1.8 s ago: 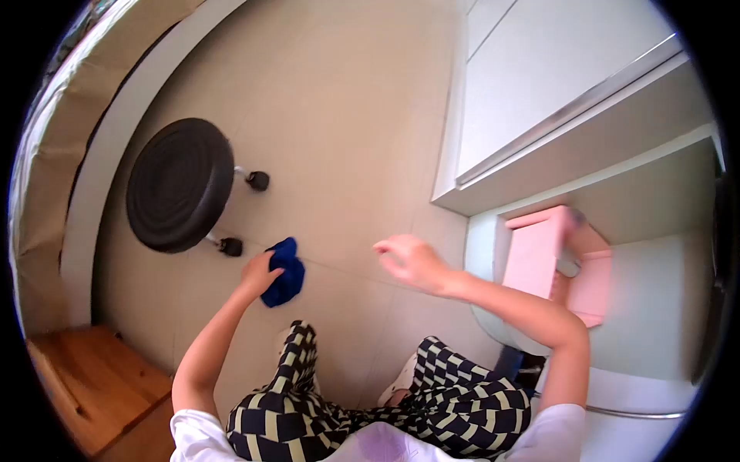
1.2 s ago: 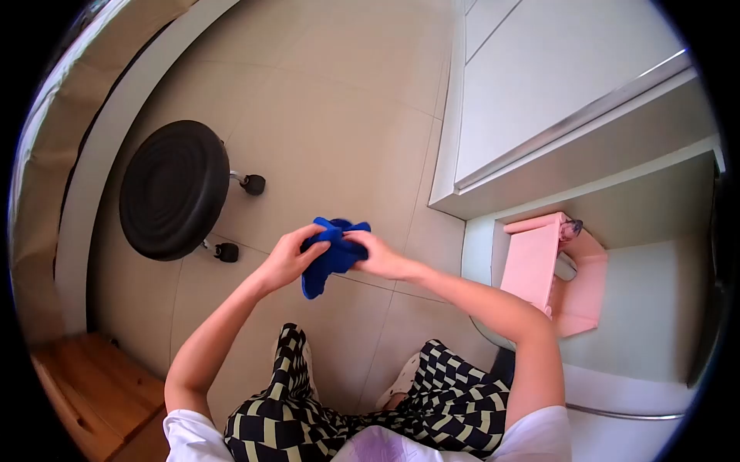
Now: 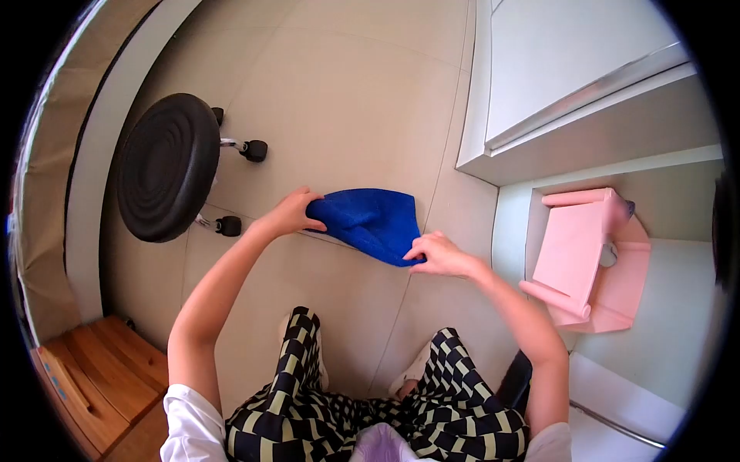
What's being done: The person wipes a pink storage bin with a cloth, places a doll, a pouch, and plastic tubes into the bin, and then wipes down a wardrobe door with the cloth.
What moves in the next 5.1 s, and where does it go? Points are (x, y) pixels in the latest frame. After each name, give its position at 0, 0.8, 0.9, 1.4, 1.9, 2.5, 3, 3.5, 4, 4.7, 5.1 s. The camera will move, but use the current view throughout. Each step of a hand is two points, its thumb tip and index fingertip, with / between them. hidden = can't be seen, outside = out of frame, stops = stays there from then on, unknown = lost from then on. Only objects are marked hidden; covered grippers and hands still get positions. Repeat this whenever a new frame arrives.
blue cloth: (370, 224) (393, 220) (397, 215) (403, 164) (365, 221) (363, 219) (366, 227) (357, 226) (355, 228) (355, 227) (352, 239)
left hand: (323, 231)/(325, 200) (346, 223)/(345, 216) (334, 206)/(333, 198) (323, 166)/(320, 156) (322, 276)/(320, 269) (335, 169)/(329, 162) (322, 244)/(317, 237) (302, 195)/(299, 183) (303, 291)/(304, 284) (298, 288)/(302, 281) (290, 304)/(292, 299)
right hand: (411, 273)/(408, 263) (432, 203)/(414, 189) (448, 185)/(437, 170) (472, 161)/(472, 152) (418, 279)/(408, 271) (421, 175)/(429, 171) (433, 225)/(437, 221) (406, 186)/(410, 179) (411, 289)/(410, 280) (420, 285)/(414, 277) (420, 295)/(416, 289)

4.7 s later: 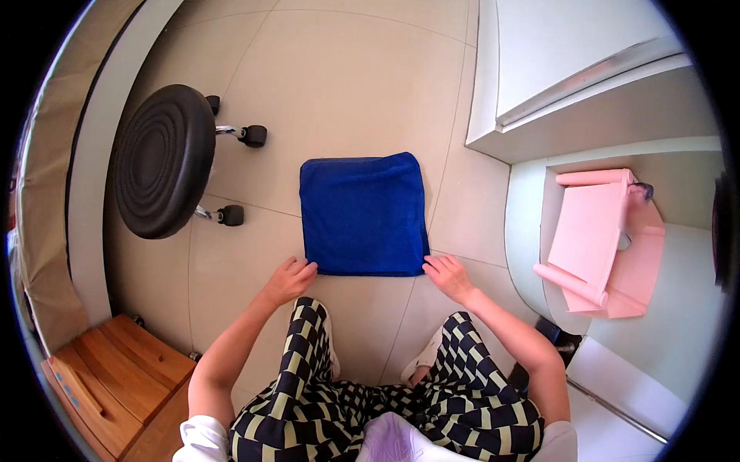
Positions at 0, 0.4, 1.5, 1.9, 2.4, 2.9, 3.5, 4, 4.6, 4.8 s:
blue cloth: (364, 216) (361, 228) (360, 179) (368, 244) hidden hidden hidden hidden hidden hidden
left hand: (309, 279)/(312, 272) (302, 295)/(303, 290) (341, 193)/(342, 175) (327, 209)/(359, 218) unknown
right hand: (432, 273)/(426, 265) (433, 283)/(428, 277) (380, 183)/(379, 172) (410, 224)/(383, 232) unknown

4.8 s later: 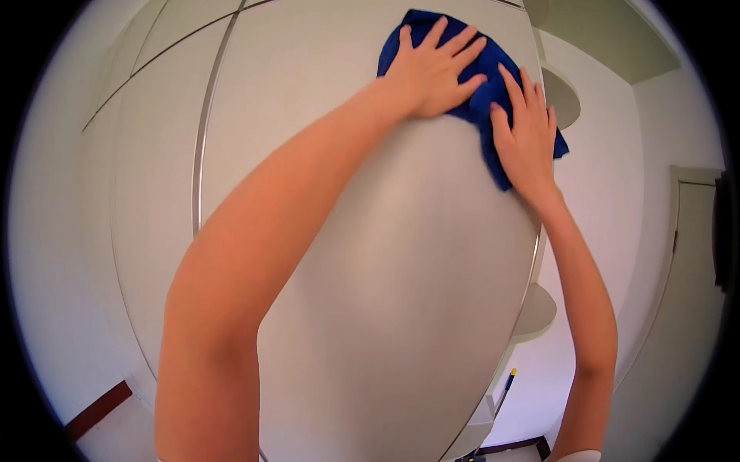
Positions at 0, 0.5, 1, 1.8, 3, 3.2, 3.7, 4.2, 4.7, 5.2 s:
blue cloth: (483, 85) (487, 39) (517, 69) (409, 60) (414, 63) (418, 55) (454, 31) (466, 29) (480, 42) (490, 47)
left hand: (476, 79)/(478, 39) (482, 32)/(470, 4) (508, 61)/(497, 35) (392, 57)/(368, 20) (396, 81)/(388, 26) (402, 67)/(397, 20) (444, 34)/(427, 2) unknown
right hand: (497, 104)/(504, 68) (508, 48)/(504, 24) (528, 58)/(534, 50) (424, 43)/(440, 20) (435, 79)/(441, 24) (443, 68)/(446, 23) (474, 37)/(484, 12) (484, 36)/(489, 10) (498, 49)/(501, 24) (507, 57)/(502, 32)

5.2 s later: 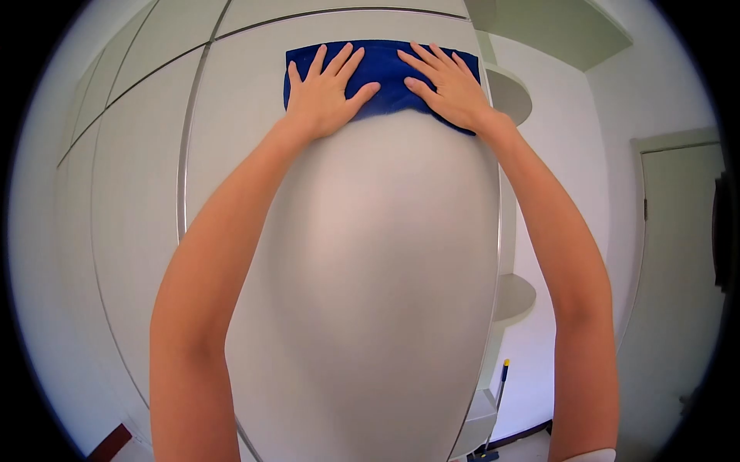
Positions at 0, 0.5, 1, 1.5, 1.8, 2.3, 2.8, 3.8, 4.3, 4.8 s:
blue cloth: (387, 76) (400, 89) (428, 97) (443, 78) (447, 72) (452, 87) (455, 101) (440, 148) (416, 120) (403, 113)

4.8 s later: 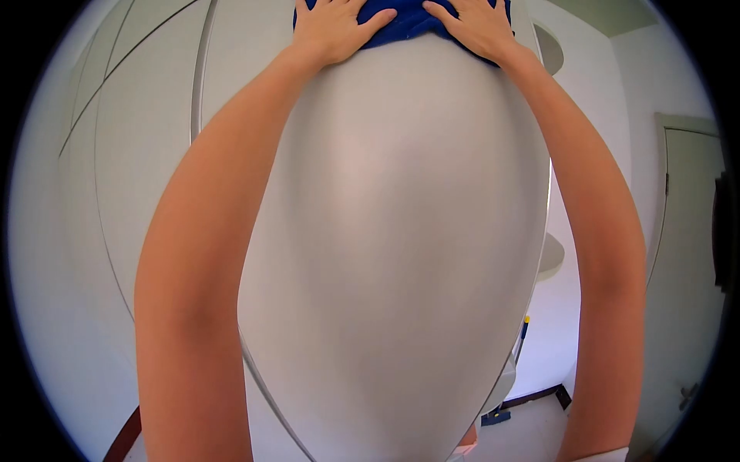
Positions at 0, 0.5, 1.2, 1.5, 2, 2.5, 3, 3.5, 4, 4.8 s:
blue cloth: (408, 15) (408, 32) (419, 26) (425, 23) (417, 28) (427, 32) (465, 20) (492, 22) (454, 29) (457, 22)
left hand: (391, 16)/outside (389, 46)/(380, 3) unknown
right hand: (428, 9)/outside (430, 39)/(435, 6) unknown

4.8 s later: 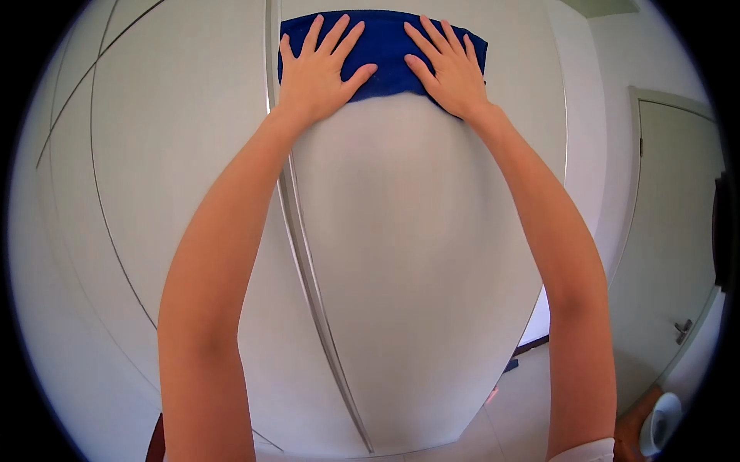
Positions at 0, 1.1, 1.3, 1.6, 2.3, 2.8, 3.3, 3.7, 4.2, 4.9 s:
blue cloth: (385, 53) (384, 61) (405, 59) (437, 56) (447, 40) (443, 46) (438, 67) (460, 59) (473, 64) (494, 78)
left hand: (371, 70)/(361, 25) (369, 68)/(346, 27) (389, 58)/(368, 16) (422, 59)/(408, 18) (430, 54)/(426, 12) (426, 63)/(421, 20) (424, 82)/(418, 34) (446, 62)/(429, 15) (458, 59)/(445, 13) (482, 89)/(474, 42)

